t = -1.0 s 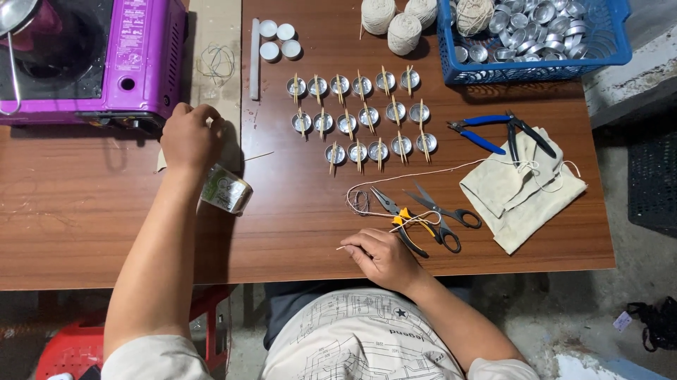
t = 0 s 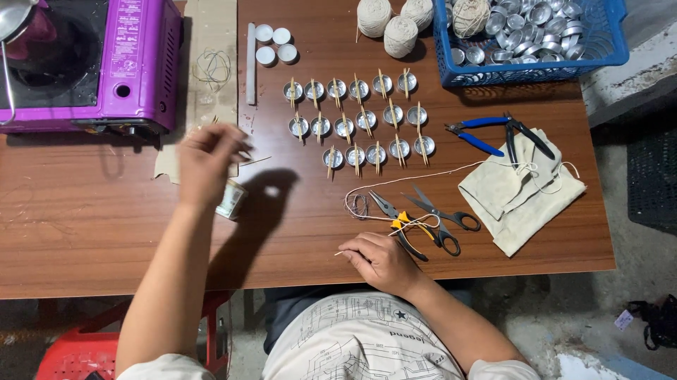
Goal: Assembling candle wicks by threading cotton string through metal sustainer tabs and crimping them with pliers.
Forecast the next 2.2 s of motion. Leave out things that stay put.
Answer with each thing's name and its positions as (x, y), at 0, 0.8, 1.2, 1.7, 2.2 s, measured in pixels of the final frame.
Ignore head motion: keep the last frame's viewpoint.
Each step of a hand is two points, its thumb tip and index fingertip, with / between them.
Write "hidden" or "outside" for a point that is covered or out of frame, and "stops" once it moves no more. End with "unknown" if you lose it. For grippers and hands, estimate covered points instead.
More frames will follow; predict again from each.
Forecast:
pair of wooden toothpicks: hidden (334, 224) (351, 241) (357, 245) (357, 241)
left hand: (243, 132)/(239, 134) (335, 221)/(333, 210) (353, 247)/(357, 237) (354, 253)/(355, 245) (351, 252)/(351, 240)
right hand: (345, 250)/(338, 249) (358, 238)/(353, 238) (373, 232)/(367, 232) (365, 234)/(359, 235) (364, 233)/(359, 235)

